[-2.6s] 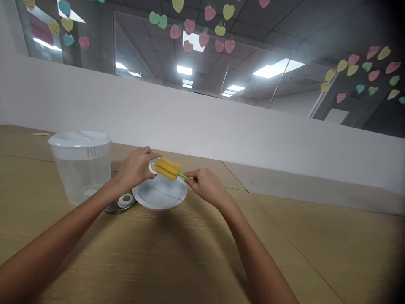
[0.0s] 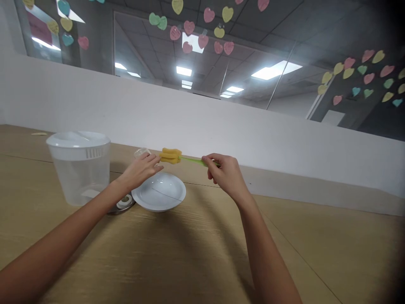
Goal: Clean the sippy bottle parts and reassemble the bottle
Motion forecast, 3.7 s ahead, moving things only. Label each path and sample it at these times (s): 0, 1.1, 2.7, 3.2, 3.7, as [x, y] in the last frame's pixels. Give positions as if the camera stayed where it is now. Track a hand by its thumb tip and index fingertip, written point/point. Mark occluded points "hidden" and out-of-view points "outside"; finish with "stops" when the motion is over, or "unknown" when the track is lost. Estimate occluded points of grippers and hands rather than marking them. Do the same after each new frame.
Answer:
clear sippy bottle with white handles: [144, 158] [169, 223] [164, 226] stops
yellow sponge brush with green handle: [187, 158] [193, 164] [192, 200] [195, 207] [195, 207]
left hand: [153, 167]/[163, 168] [173, 231]/[187, 208] [135, 181]/[133, 173] [126, 190]/[129, 185] [128, 192]/[131, 192]
right hand: [204, 157]/[203, 168] [206, 160]/[206, 171] [198, 214]/[195, 214] [184, 177]/[182, 171] [175, 187]/[173, 185]

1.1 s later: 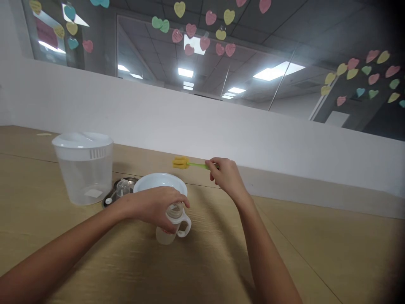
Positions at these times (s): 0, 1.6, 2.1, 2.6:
yellow sponge brush with green handle: [195, 165] [194, 201] [196, 208] [196, 208]
left hand: [175, 231]/[189, 208] [137, 182]/[135, 174] [128, 190]/[131, 186] [130, 193]/[133, 192]
right hand: [208, 161]/[208, 172] [199, 215]/[197, 216] [186, 177]/[184, 172] [177, 188]/[175, 186]

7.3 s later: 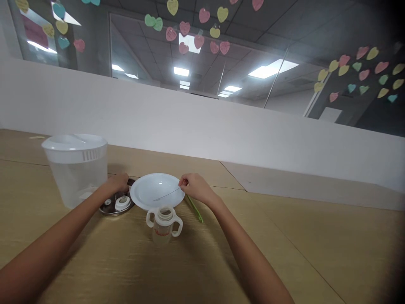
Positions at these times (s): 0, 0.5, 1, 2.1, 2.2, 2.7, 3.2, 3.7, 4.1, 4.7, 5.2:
thin wire straw brush: [168, 193] [168, 193] [169, 193] [171, 188] [172, 187] [189, 165] [191, 167] [203, 161] [198, 170] [211, 170] [210, 167]
clear nipple with weighted straw: hidden hidden hidden hidden [128, 152] [147, 153] [170, 170] [170, 171] [175, 174] [172, 170] [172, 170]
left hand: [126, 191]/[125, 187] [125, 187]/[127, 182] [126, 180]/[129, 176] [123, 161]/[127, 152] [123, 159]/[128, 149] [145, 154]/[131, 157] [166, 170]/[150, 172] [166, 172]/[154, 173] [170, 176]/[156, 177] [169, 173]/[155, 174] [169, 173]/[155, 174]
right hand: [185, 187]/[179, 187] [186, 187]/[180, 188] [186, 187]/[180, 187] [184, 182]/[177, 180] [183, 181]/[177, 179] [201, 153]/[198, 153] [216, 170]/[211, 164] [231, 163]/[218, 157] [211, 170]/[200, 166] [224, 178]/[207, 172] [216, 163]/[195, 172]

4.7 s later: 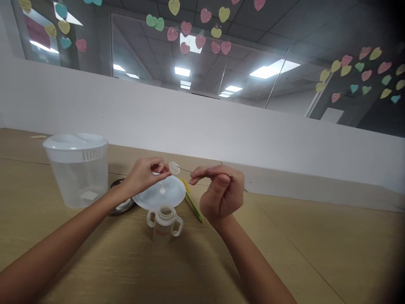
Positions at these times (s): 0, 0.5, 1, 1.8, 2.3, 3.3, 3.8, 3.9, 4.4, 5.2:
thin wire straw brush: [212, 170] [211, 167] [211, 166] [199, 166] [204, 162] [202, 167] [203, 174] [203, 178] [194, 175] [191, 169]
clear nipple with weighted straw: [173, 170] [172, 170] [172, 172] [169, 173] [171, 171] [170, 172] [172, 172] [172, 172] [174, 174] [177, 177]
right hand: [225, 178]/[208, 172] [217, 163]/[196, 172] [216, 160]/[198, 173] [173, 169]/[170, 177] [179, 166]/[174, 172] [176, 168]/[172, 173] [191, 161]/[179, 170] [192, 165]/[183, 180] [182, 165]/[178, 181] [180, 167]/[177, 184]

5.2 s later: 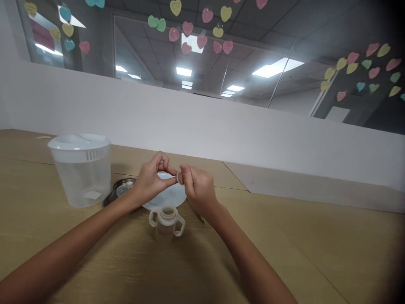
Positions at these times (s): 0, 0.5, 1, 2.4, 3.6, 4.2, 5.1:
thin wire straw brush: [193, 169] [191, 166] [193, 163] [179, 186] [165, 192] stops
clear nipple with weighted straw: [180, 177] [178, 170] [177, 171] [163, 186] [197, 153] [179, 168] [168, 215]
left hand: [179, 177]/[164, 169] [179, 173]/[161, 169] [174, 172]/[162, 170] [171, 185]/[161, 182] [167, 203]/[175, 187] [168, 225]/[175, 210] [163, 214]/[173, 206]
right hand: [183, 167]/[179, 184] [183, 163]/[180, 163] [199, 155]/[196, 164] [191, 184]/[188, 187] [188, 160]/[188, 165] [172, 183]/[174, 186] [176, 216]/[169, 214]

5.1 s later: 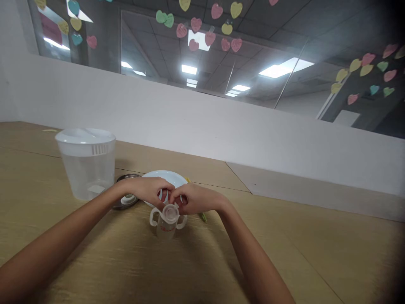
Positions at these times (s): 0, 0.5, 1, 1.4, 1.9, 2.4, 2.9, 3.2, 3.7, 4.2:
white screw collar ring: [128, 199] [128, 199] [128, 199] [128, 199] [128, 199] [128, 199] [128, 199] [129, 198] [127, 198] [150, 168]
left hand: [166, 211]/[175, 204] [167, 213]/[175, 204] [167, 215]/[172, 202] [165, 228]/[178, 209] [158, 221]/[176, 189] [133, 198]/[136, 190] [133, 196]/[139, 187] [131, 198]/[131, 194] [131, 199]/[133, 196] [147, 170]/[147, 173]
right hand: [178, 213]/[171, 211] [177, 216]/[173, 210] [179, 217]/[173, 204] [180, 215]/[175, 205] [176, 217]/[176, 204] [171, 213]/[172, 201] [174, 207]/[175, 193] [190, 183]/[193, 180] [190, 194]/[187, 190] [178, 175]/[181, 163]

